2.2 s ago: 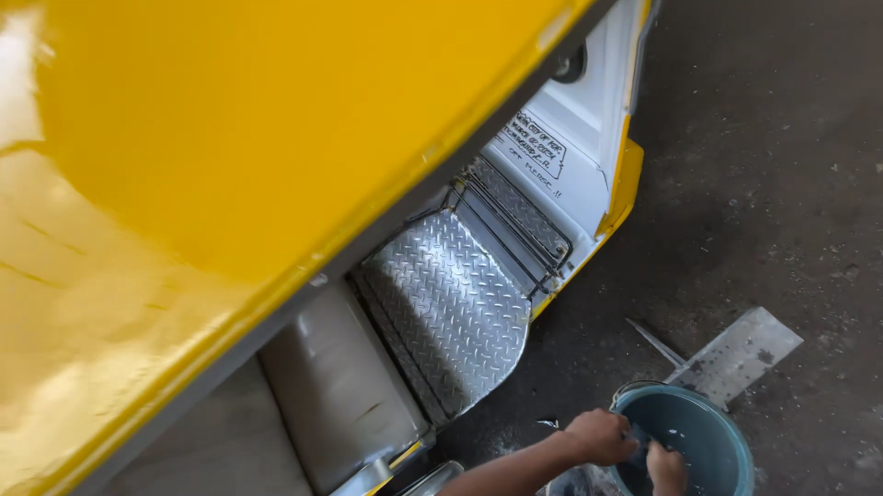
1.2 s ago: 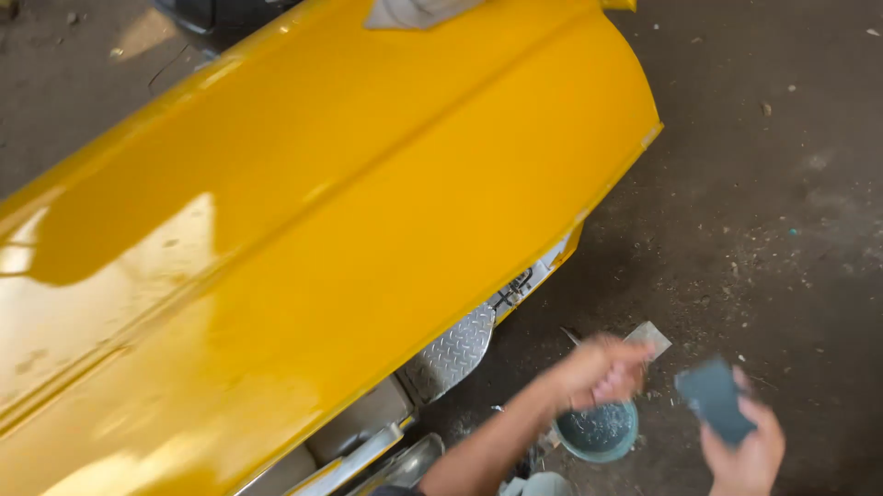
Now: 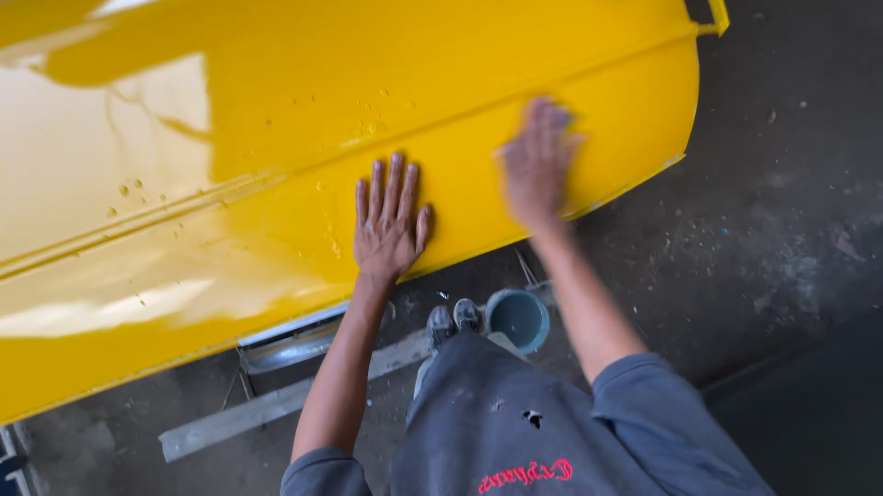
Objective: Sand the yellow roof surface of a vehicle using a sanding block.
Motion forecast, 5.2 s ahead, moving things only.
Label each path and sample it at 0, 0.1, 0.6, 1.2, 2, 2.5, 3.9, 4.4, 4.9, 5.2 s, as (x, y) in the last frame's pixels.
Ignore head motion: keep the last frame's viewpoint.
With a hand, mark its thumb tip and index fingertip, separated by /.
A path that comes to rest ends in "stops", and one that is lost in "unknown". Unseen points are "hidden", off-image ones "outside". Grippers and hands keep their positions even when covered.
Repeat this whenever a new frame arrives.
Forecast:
dark teal sanding pad: (544, 127) (469, 166) (520, 152) (564, 143) (528, 181) (543, 160) (509, 168) (564, 132) (591, 140) (495, 204)
left hand: (424, 210)/(411, 166) (426, 214)/(412, 171) (429, 217)/(408, 176) (378, 227)/(337, 211) (372, 249)/(330, 237) (364, 251)/(319, 253) (365, 257)/(325, 246) (366, 252)/(324, 248) (367, 256)/(324, 254) (378, 254)/(336, 252)
right hand: (495, 157)/(521, 111) (457, 191)/(468, 143) (507, 184)/(520, 138) (526, 188)/(522, 141) (513, 225)/(490, 180) (518, 206)/(503, 158) (480, 214)/(465, 161) (522, 186)/(519, 127) (544, 193)/(539, 138) (499, 240)/(482, 191)

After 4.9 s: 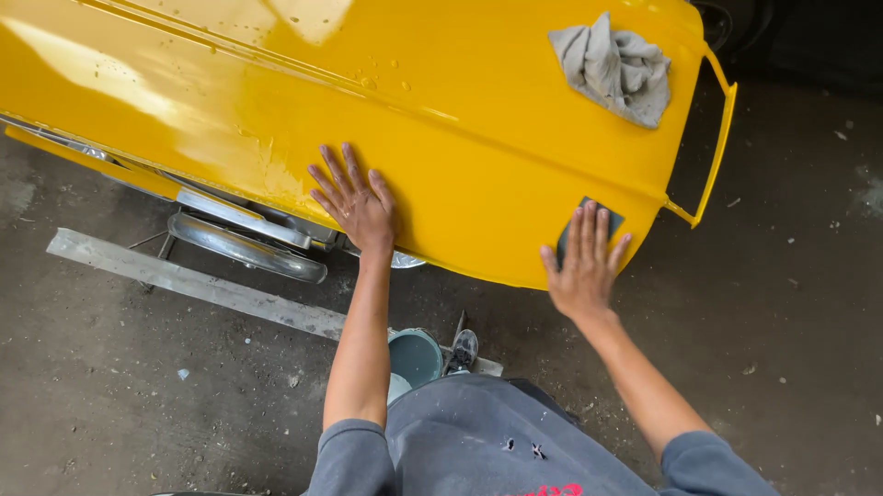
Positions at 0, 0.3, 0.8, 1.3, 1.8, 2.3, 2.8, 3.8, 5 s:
dark teal sanding pad: (588, 233) (486, 219) (635, 259) (659, 285) (735, 317) (633, 286) (473, 258) (427, 267) (419, 269)
left hand: (371, 174)/(344, 145) (379, 180)/(353, 152) (485, 210)/(453, 177) (545, 241)/(531, 204) (655, 291)/(638, 243) (468, 203)/(426, 173) (474, 258)/(461, 230) (443, 255)/(390, 258) (438, 252)/(390, 246)
right hand: (526, 242)/(555, 201) (467, 246)/(485, 201) (596, 268)/(628, 231) (620, 290)/(651, 255) (767, 325)/(750, 284) (663, 282)/(648, 263) (550, 247)/(560, 226) (537, 237)/(542, 230) (491, 230)/(486, 205)

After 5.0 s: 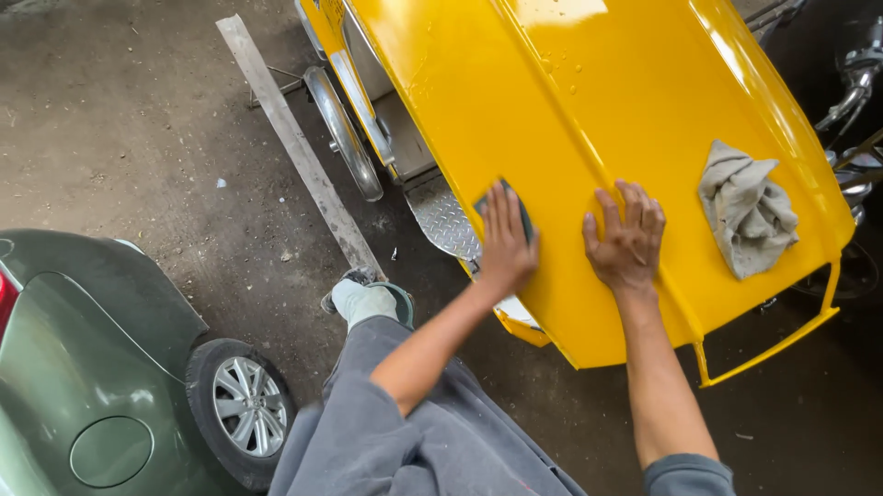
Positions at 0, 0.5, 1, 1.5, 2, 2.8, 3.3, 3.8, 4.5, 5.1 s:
dark teal sanding pad: (505, 214) (498, 196) (467, 128) (422, 54) outside outside outside outside outside outside
left hand: (529, 212)/(500, 177) (521, 197)/(490, 160) (495, 130)/(458, 99) (458, 69)/(424, 36) (428, 5)/outside outside outside outside outside outside
right hand: (591, 219)/(604, 196) (584, 207)/(602, 182) (585, 205)/(603, 181) (581, 198)/(598, 174) (550, 176)/(560, 161) (514, 103)/(515, 93) (508, 106)/(515, 92) (481, 86)/(486, 76) (468, 91)/(480, 50) (462, 88)/(475, 49)

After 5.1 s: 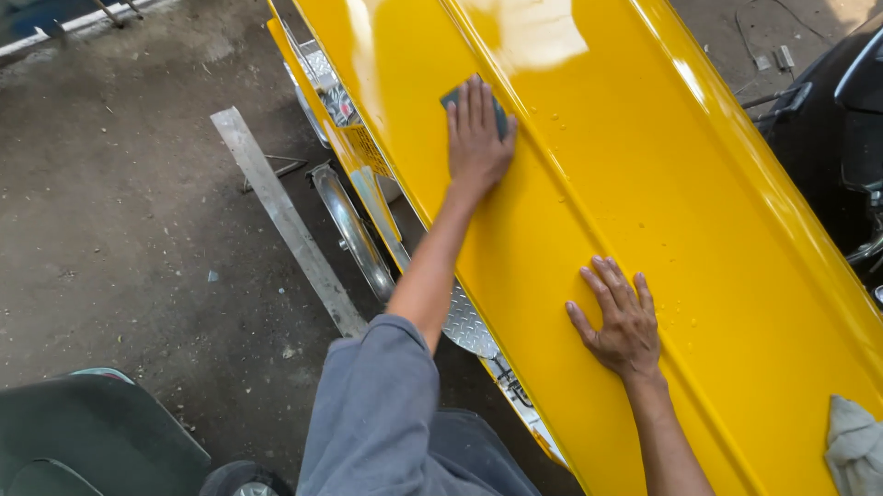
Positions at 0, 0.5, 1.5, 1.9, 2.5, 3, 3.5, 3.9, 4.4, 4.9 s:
dark teal sanding pad: (475, 110) (517, 175) (529, 234) (512, 207) (433, 109) (484, 119) (523, 194) (521, 169) (573, 262) (574, 274)
left hand: (523, 143)/(495, 103) (552, 192)/(529, 152) (544, 233)/(529, 184) (530, 214)/(508, 169) (472, 133)/(443, 96) (525, 156)/(509, 116) (558, 219)/(543, 174) (558, 209)/(544, 166) (591, 276)/(583, 231) (583, 284)/(582, 238)
right hand: (572, 308)/(586, 271) (576, 305)/(589, 270) (576, 313)/(596, 279) (583, 310)/(602, 278) (582, 304)/(599, 276) (583, 307)/(602, 281) (607, 306)/(617, 286) (623, 304)/(634, 289) (625, 304)/(638, 289) (613, 305)/(615, 280)

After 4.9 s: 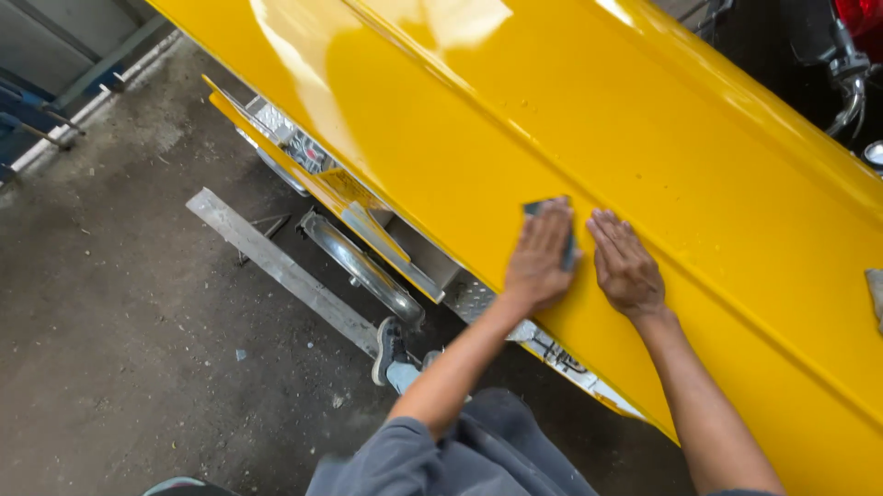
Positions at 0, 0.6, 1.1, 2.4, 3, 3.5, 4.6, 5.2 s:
dark teal sanding pad: (550, 231) (467, 138) (511, 191) (511, 202) (458, 138) (480, 192) (414, 124) (449, 144)
left hand: (563, 238)/(545, 195) (515, 161)/(488, 128) (541, 201)/(514, 163) (523, 200)/(502, 161) (502, 154)/(471, 123) (505, 198)/(470, 168) (459, 145)/(432, 105) (483, 168)/(466, 122)
right hand: (597, 248)/(590, 223) (598, 246)/(590, 221) (580, 262)/(593, 218) (567, 282)/(596, 223) (565, 282)/(593, 226) (564, 281)/(593, 223) (566, 280)/(596, 223) (570, 271)/(588, 231)

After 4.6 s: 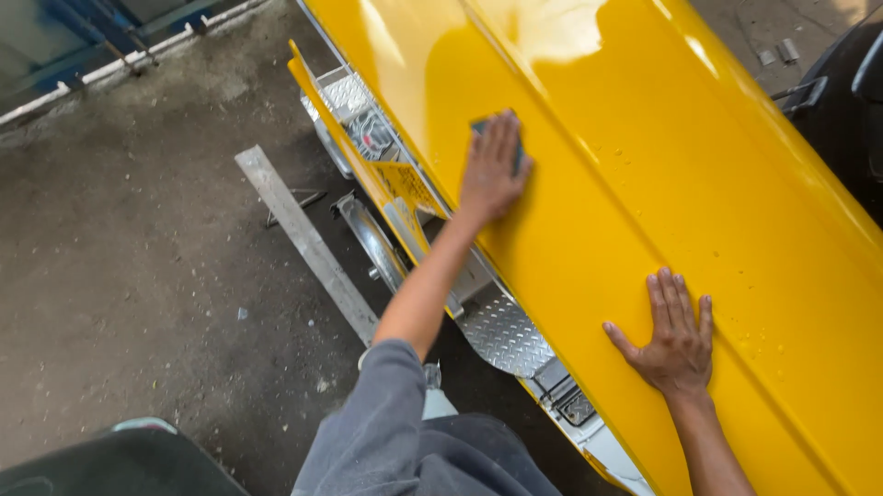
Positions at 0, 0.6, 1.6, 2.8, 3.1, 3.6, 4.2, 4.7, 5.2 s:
dark teal sanding pad: (498, 143) (527, 170) hidden (576, 247) (525, 182) (568, 206) (573, 239) (489, 188) (512, 220)
left hand: (535, 173)/(521, 131) (555, 200)/(549, 154) (505, 170)/(534, 151) (501, 133)/(528, 126) (498, 116)/(529, 102) (497, 104)/(527, 93) stops
right hand: (610, 326)/(654, 278) (616, 318)/(643, 284) (674, 347)/(727, 362) (568, 218)/(616, 239) (529, 170)/(573, 192) (566, 181)/(607, 214) (561, 199)/(590, 252) (506, 172)/(535, 216) (518, 194)/(541, 247)

